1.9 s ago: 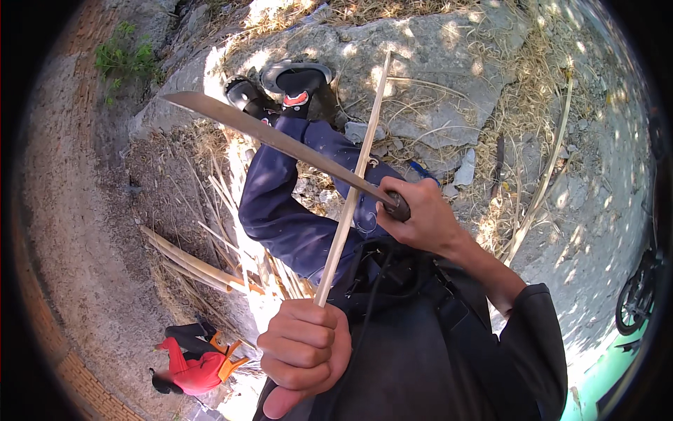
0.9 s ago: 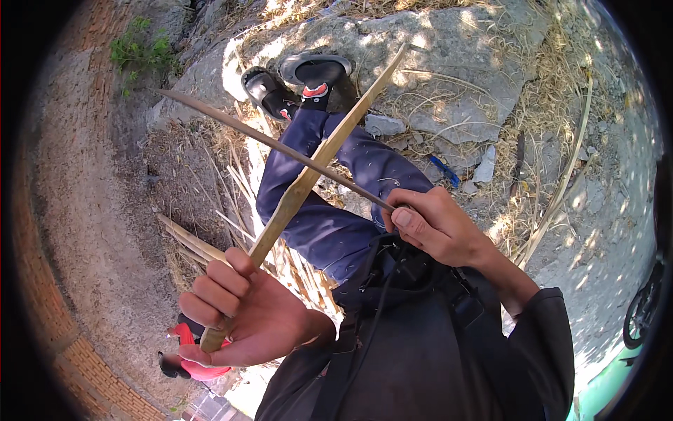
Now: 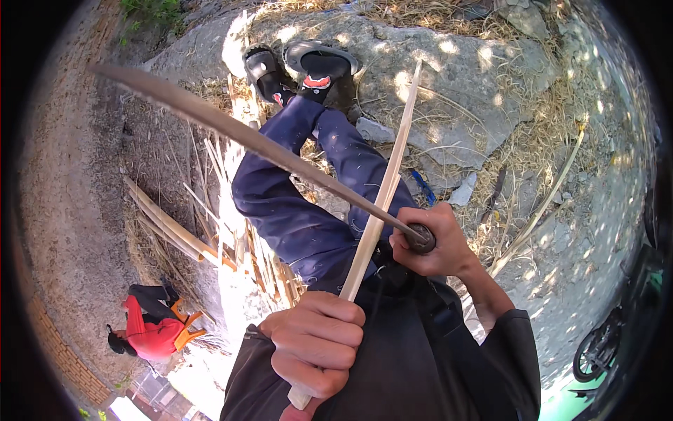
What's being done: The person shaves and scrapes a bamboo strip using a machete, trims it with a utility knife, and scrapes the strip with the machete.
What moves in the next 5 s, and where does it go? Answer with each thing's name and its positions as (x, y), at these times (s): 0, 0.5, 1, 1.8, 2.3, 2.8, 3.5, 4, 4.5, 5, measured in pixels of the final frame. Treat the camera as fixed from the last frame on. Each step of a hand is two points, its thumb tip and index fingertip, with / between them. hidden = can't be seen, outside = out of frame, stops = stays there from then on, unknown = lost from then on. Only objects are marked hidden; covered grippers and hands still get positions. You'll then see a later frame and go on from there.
rusty machete: (286, 160) (315, 143) (285, 160) (295, 175) (288, 181) (303, 167) (304, 164) (290, 176) (289, 172) (299, 171)
tapered bamboo strip: (373, 229) (352, 234) (349, 230) (357, 223) (366, 229) (379, 224) (371, 227) (371, 231) (372, 234) (367, 227)
left hand: outside/(337, 364) (256, 415)/(328, 361) (244, 406)/(311, 356) (243, 406)/(307, 354) (257, 412)/(309, 356) (270, 417)/(327, 360) (266, 419)/(325, 362) (267, 418)/(324, 361) (277, 420)/(323, 360) (269, 415)/(319, 362)
right hand: (395, 249)/(402, 240) (396, 245)/(404, 240) (395, 247)/(399, 235) (387, 240)/(391, 220) (388, 234)/(390, 217) (392, 240)/(397, 221) (392, 250)/(398, 236) (393, 254)/(396, 236) (393, 252)/(395, 232) (393, 248)/(397, 228)

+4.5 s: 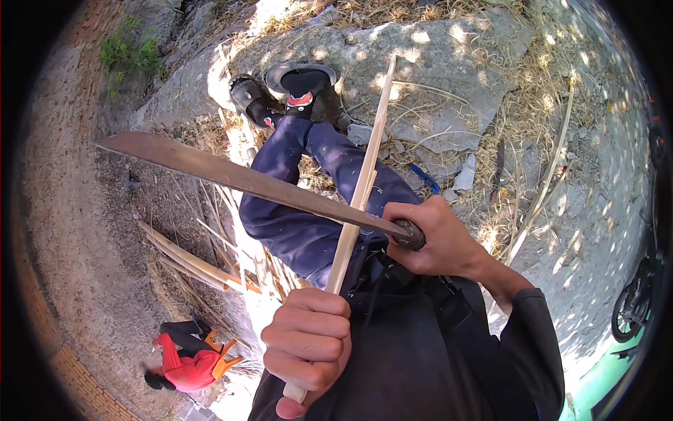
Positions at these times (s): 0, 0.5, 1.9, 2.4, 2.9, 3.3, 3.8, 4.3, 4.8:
rusty machete: (276, 189) (286, 187) (282, 170) (294, 161) (283, 182) (302, 148) (273, 193) (319, 128) (267, 202)
tapered bamboo strip: (350, 232) (345, 226) (339, 220) (339, 218) (346, 222) (345, 219) (346, 226) (369, 222) (343, 231)
left hand: (277, 415)/(325, 359) (270, 412)/(321, 361) (257, 411)/(303, 358) (251, 410)/(306, 355) (264, 413)/(312, 357) (263, 410)/(312, 357) (269, 415)/(318, 360) (325, 417)/(352, 364) (257, 412)/(320, 363)
right hand: (389, 247)/(387, 227) (390, 243)/(389, 223) (379, 223)/(378, 205) (386, 223)/(386, 206) (386, 223)/(383, 206) (385, 218)/(383, 200) (383, 232)/(382, 212) (402, 238)/(405, 226) (388, 247)/(387, 229)

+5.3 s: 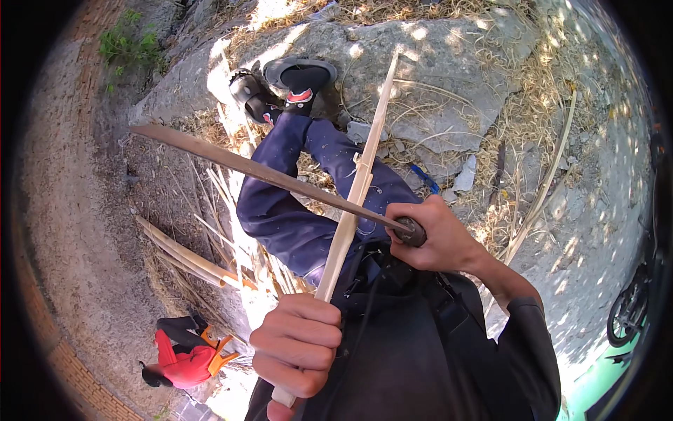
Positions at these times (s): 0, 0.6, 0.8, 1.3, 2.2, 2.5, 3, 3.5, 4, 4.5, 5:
rusty machete: (292, 185) (296, 152) (288, 184) (272, 202) (283, 188) (281, 192) (271, 207) (269, 206) (277, 193) (295, 161) (298, 134)
tapered bamboo strip: (347, 226) (368, 229) (358, 232) (352, 239) (351, 227) (346, 228) (347, 242) (345, 241) (349, 232) (347, 228) (352, 227)
left hand: (263, 417)/(313, 363) (363, 373)/(355, 371) (304, 412)/(336, 367) (264, 420)/(324, 367) (264, 418)/(316, 367) (263, 417)/(314, 364) (266, 416)/(318, 365) (271, 417)/(317, 364) stops
right hand: (393, 248)/(392, 232) (403, 255)/(410, 247) (396, 255)/(399, 243) (398, 254)/(398, 238) (391, 250)/(390, 232) (391, 250)/(387, 229) (391, 252)/(388, 232) (387, 251)/(386, 231) (384, 244)/(380, 224) (384, 233)/(380, 213) (392, 216)/(397, 202)

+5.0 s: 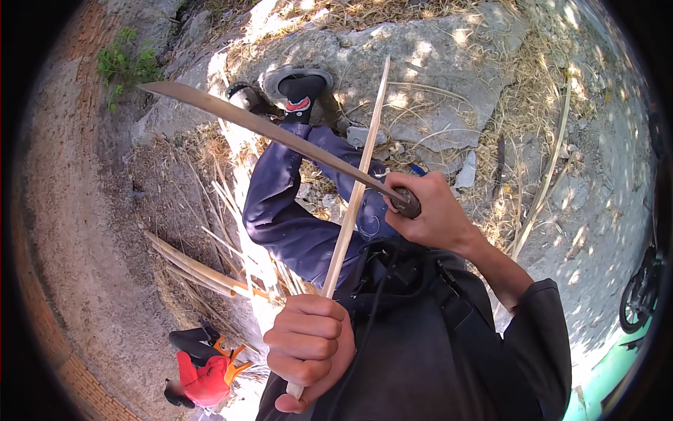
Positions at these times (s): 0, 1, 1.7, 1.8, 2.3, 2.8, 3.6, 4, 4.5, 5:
rusty machete: (294, 142) (272, 209) (285, 193) (285, 193) (284, 191) (275, 203) (280, 200) (302, 151) (267, 206) (286, 194)
tapered bamboo strip: (348, 225) (332, 235) (333, 226) (337, 227) (339, 226) (339, 231) (344, 227) (356, 227) (341, 233) (336, 224)
left hand: (280, 410)/(323, 360) (247, 406)/(305, 356) (253, 402)/(305, 355) (258, 405)/(311, 355) (263, 405)/(312, 356) (269, 405)/(311, 358) (277, 408)/(318, 357) (307, 420)/(337, 363) (269, 409)/(317, 359) (259, 404)/(311, 356)
right hand: (390, 214)/(394, 201) (384, 244)/(382, 225) (383, 241)/(379, 223) (384, 237)/(381, 221) (381, 233)/(378, 216) (381, 231)/(378, 214) (386, 217)/(383, 201) (397, 235)/(398, 222) (386, 250)/(382, 232) (394, 242)/(388, 224)

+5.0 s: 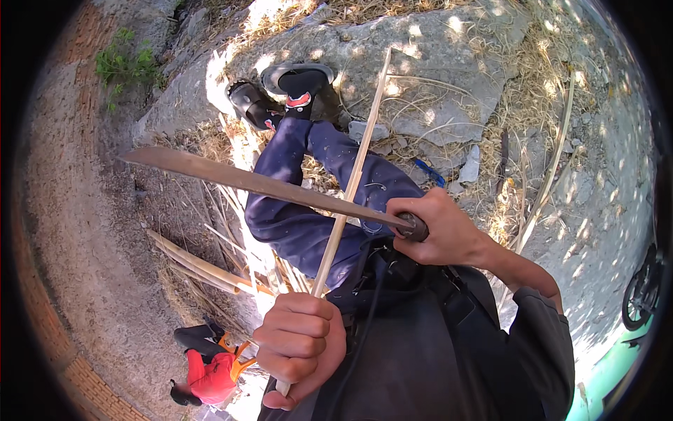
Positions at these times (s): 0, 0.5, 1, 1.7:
rusty machete: (288, 193) (289, 167) (287, 216) (295, 191)
tapered bamboo strip: (339, 224) (358, 228) (357, 245) (351, 222)
left hand: (263, 407)/(315, 358) (291, 417)/(338, 362) (303, 418)/(346, 364) (278, 415)/(328, 362)
right hand: (398, 240)/(392, 223) (405, 246)/(407, 233) (408, 254)/(406, 239) (398, 245)/(396, 229)

